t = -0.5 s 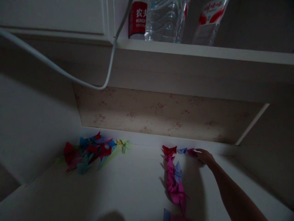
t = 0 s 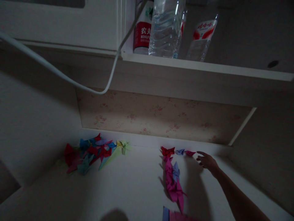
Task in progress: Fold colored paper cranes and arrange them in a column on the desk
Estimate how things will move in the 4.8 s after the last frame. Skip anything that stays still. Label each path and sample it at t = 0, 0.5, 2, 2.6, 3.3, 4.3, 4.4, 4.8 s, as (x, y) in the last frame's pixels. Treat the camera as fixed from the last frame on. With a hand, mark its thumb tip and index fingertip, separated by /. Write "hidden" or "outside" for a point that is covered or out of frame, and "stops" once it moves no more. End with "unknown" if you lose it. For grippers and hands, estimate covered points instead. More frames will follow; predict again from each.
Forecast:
small teal paper crane: (85, 165) (85, 165) (84, 164) (87, 181) outside outside outside outside
right hand: (197, 155)/(196, 153) (178, 196)/(175, 199) outside outside outside outside outside outside

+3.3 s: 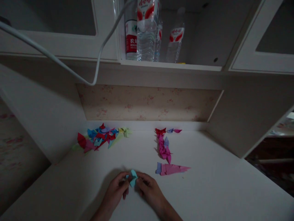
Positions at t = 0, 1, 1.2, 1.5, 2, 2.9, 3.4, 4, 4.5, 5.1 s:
small teal paper crane: (133, 178) (135, 177) (136, 176) (139, 172) (156, 144) (172, 144) stops
left hand: (132, 180)/(132, 178) (133, 179)/(133, 175) (134, 180)/(135, 179) (139, 172)/(138, 173) (155, 145)/(153, 147) (172, 144)/(171, 143) (171, 143)/(169, 140) (159, 141)/(159, 144) (135, 168)/(135, 171) (133, 166)/(133, 169)
right hand: (137, 179)/(133, 177) (139, 181)/(137, 176) (139, 180)/(137, 174) (142, 177)/(139, 171) (146, 170)/(144, 163) (141, 178)/(138, 178) (139, 176)/(137, 177) (139, 177)/(139, 176) (139, 178)/(139, 176) (132, 144)/(132, 143)

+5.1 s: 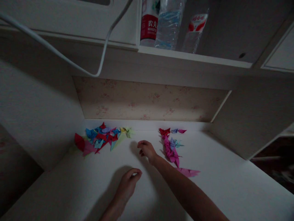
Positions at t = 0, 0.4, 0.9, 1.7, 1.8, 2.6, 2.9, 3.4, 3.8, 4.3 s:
light green paper origami: (129, 133) (128, 133) (128, 136) (142, 165) (143, 165) stops
left hand: (142, 172)/(141, 175) (142, 176)/(146, 175) (143, 178)/(147, 177) (138, 165)/(139, 162) (139, 166)/(139, 161) (140, 167)/(140, 168) (140, 168)/(140, 168) stops
right hand: (139, 146)/(137, 144) (126, 136)/(129, 134) (127, 138)/(128, 138) (145, 171)/(143, 170) (146, 172)/(144, 171) (149, 168)/(147, 166) (151, 167)/(148, 169) stops

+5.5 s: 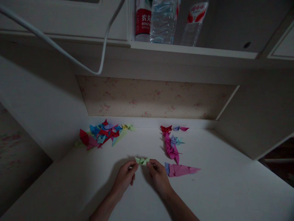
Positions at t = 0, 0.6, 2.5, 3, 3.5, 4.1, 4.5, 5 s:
light green paper origami: (142, 161) (141, 162) hidden hidden (185, 128) stops
left hand: (139, 164)/(139, 164) (139, 164)/(138, 167) (143, 168)/(142, 175) (143, 168)/(142, 174) (142, 169)/(144, 174) (141, 172)/(143, 174) (125, 159)/(127, 160) unknown

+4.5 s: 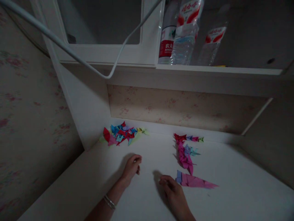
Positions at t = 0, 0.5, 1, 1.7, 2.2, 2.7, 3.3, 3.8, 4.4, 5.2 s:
large teal paper crane: (119, 138) (122, 140) (124, 143) (162, 167) (166, 176) (165, 177) (210, 157) (205, 156) (201, 155) (199, 153)
right hand: (161, 180)/(159, 181) (165, 176)/(163, 179) (164, 177)/(163, 180) (169, 174)/(166, 166) unknown

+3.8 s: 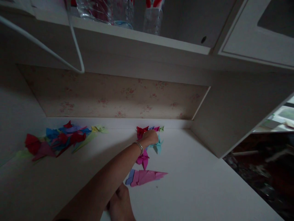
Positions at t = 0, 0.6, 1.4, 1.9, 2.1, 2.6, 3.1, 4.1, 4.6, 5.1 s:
red paper origami: (77, 138) (77, 138) (77, 138) (77, 138) (77, 138) (77, 138) (75, 140) (91, 180) (95, 177) (96, 177)
right hand: (107, 186)/(104, 190) (105, 189)/(100, 191) (105, 185)/(103, 188) (104, 189)/(102, 192) (97, 197)/(98, 200) (83, 153)/(81, 153) (72, 140)/(78, 140) (91, 182)/(90, 184) (93, 181)/(93, 182) (96, 179)/(96, 183)

